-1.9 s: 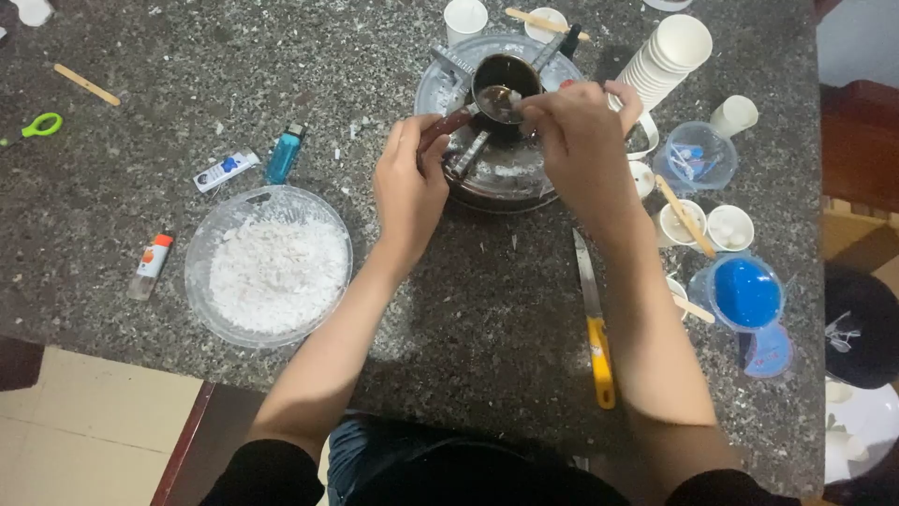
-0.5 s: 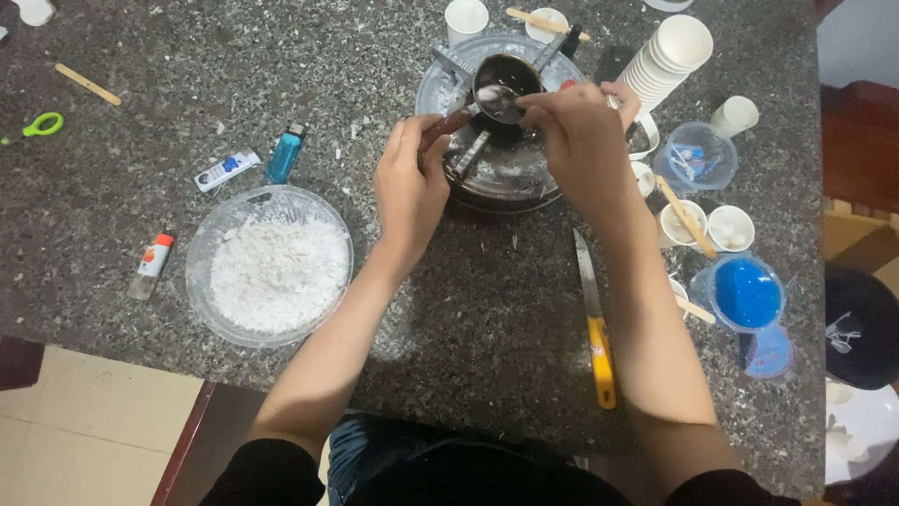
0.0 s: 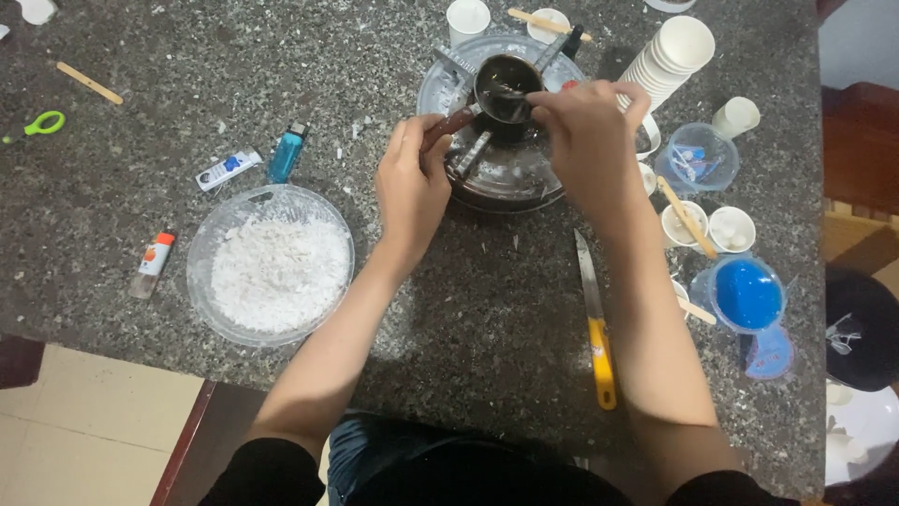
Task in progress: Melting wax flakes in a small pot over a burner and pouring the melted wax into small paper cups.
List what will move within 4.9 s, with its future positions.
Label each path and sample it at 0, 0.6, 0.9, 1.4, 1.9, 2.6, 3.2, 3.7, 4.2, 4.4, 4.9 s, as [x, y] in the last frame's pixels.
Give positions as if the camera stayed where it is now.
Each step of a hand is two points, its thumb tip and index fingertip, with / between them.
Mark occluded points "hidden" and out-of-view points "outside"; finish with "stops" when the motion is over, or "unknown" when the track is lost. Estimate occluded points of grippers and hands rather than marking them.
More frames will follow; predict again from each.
metal spoon: [523, 96] [532, 101] [513, 107] [511, 108] [508, 110] [515, 103] [535, 98] [528, 106] [521, 98] [537, 107] [549, 75]
right hand: [541, 111]/[526, 103] [551, 104]/[537, 111] [523, 114]/[510, 116] [519, 122]/[508, 120] [508, 135]/[501, 118] [527, 116]/[513, 110] [557, 101]/[544, 128] [545, 109]/[527, 118] [536, 105]/[515, 109] [554, 93]/[551, 131] [578, 81]/[557, 68]

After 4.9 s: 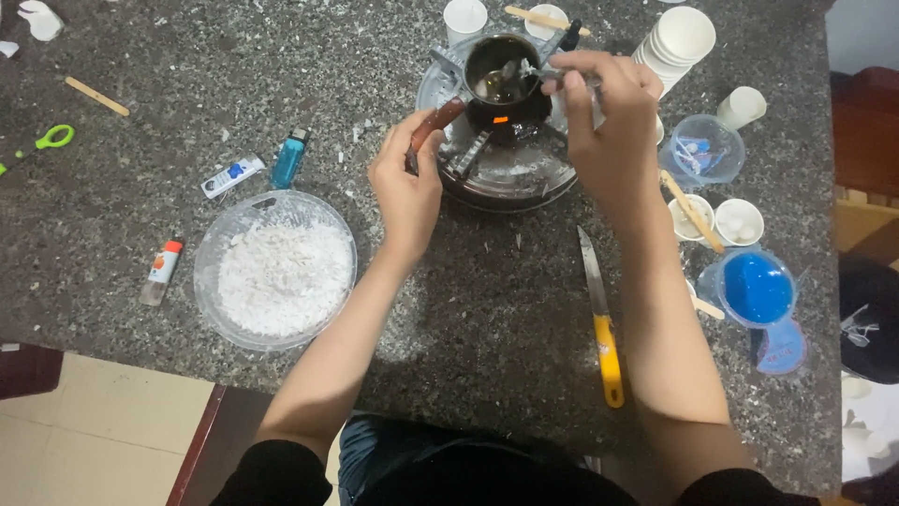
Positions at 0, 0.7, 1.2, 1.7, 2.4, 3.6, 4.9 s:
metal spoon: [544, 72] [525, 87] [517, 100] [530, 93] [518, 98] [526, 97] [528, 100]
right hand: [573, 77]/[552, 65] [551, 91]/[526, 89] [545, 98]/[519, 106] [559, 95]/[532, 106] [533, 109]/[519, 109] [540, 101]/[530, 108] [553, 85]/[541, 117]

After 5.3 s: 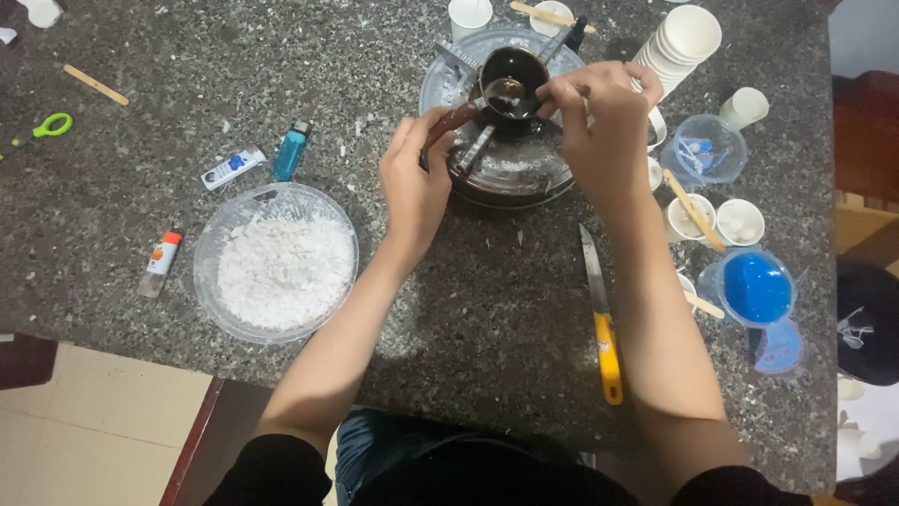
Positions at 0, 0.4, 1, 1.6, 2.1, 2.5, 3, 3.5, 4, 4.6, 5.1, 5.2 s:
metal spoon: [538, 101] [548, 84] [550, 90] [552, 86] [551, 88] [550, 86] [551, 87] [550, 94] [556, 99] [549, 94] [546, 100] [531, 99]
right hand: [560, 80]/[542, 99] [570, 75]/[557, 98] [572, 75]/[568, 109] [576, 71]/[566, 96] [580, 75]/[568, 102] [576, 73]/[571, 111] [577, 73]/[571, 113] [570, 79]/[562, 117] [578, 73]/[570, 121] [569, 80]/[553, 110] [570, 81]/[562, 123] [557, 93]/[531, 109]

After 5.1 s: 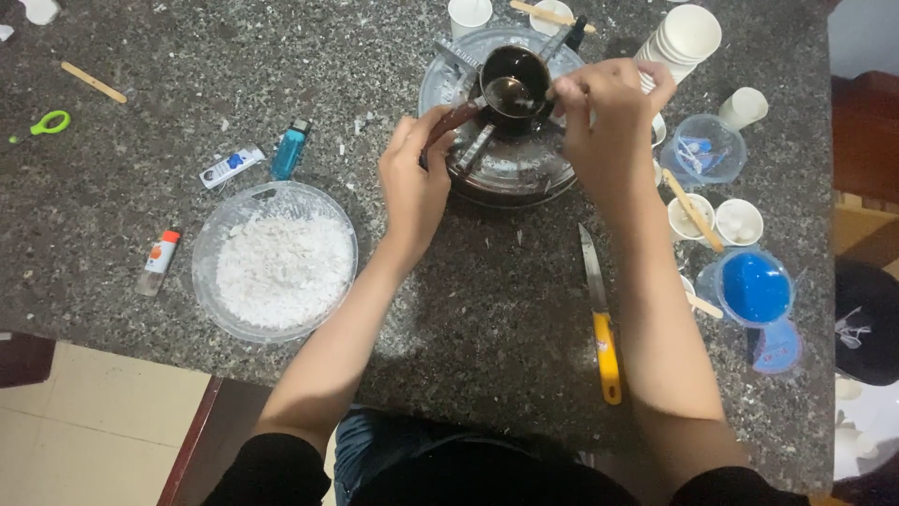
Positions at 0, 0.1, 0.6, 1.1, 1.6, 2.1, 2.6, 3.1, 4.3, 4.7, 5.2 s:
metal spoon: [545, 100] [530, 98] [520, 90] [534, 88] [543, 97] [524, 100] [534, 87] [541, 100] [529, 104] [524, 105] [524, 88]
right hand: [569, 81]/[561, 123] [556, 92]/[530, 108] [539, 97]/[522, 100] [553, 90]/[540, 92] [569, 77]/[554, 109] [552, 94]/[525, 105] [559, 88]/[537, 113] [561, 81]/[556, 121] [553, 89]/[537, 117] [560, 95]/[528, 114] [545, 97]/[525, 102]

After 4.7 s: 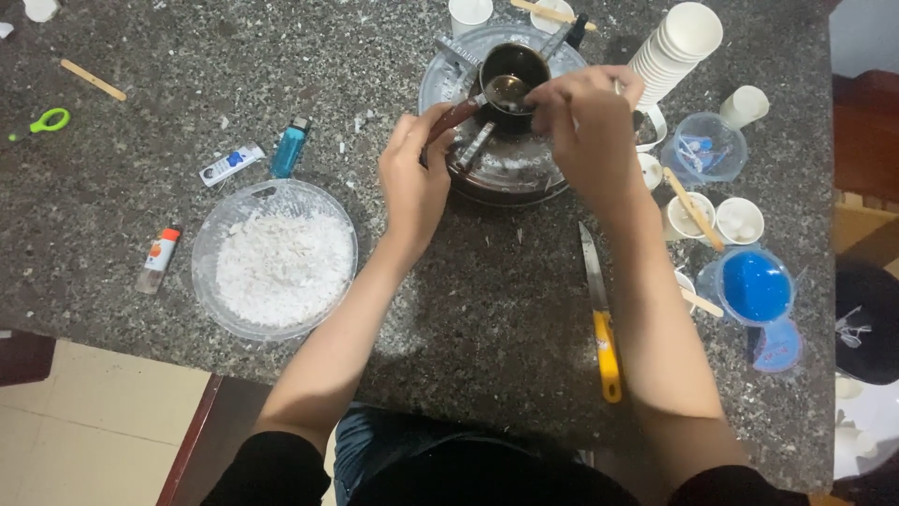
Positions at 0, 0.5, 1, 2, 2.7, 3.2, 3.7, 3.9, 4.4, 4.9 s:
metal spoon: [524, 103] [524, 86] [542, 90] [516, 95] [527, 99] [521, 88] [536, 86] [522, 102] [522, 95] [540, 94]
right hand: [560, 92]/[528, 111] [544, 95]/[525, 100] [566, 80]/[557, 118] [537, 97]/[517, 104] [548, 87]/[528, 111] [544, 94]/[521, 100] [550, 87]/[542, 112] [538, 95]/[524, 106] [543, 97]/[525, 110] [568, 91]/[550, 105]

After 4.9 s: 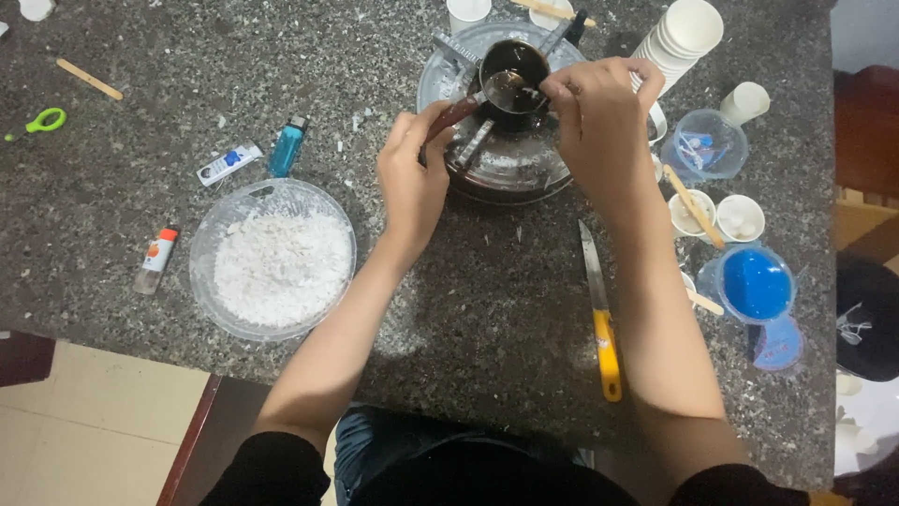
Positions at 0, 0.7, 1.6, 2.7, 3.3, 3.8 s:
metal spoon: [539, 91] [524, 86] [535, 99] [531, 100] [529, 83] [553, 70]
right hand: [568, 88]/[549, 103] [546, 90]/[523, 93] [564, 81]/[540, 98] [552, 89]/[535, 100] [540, 96]/[529, 96] [579, 64]/[566, 81]

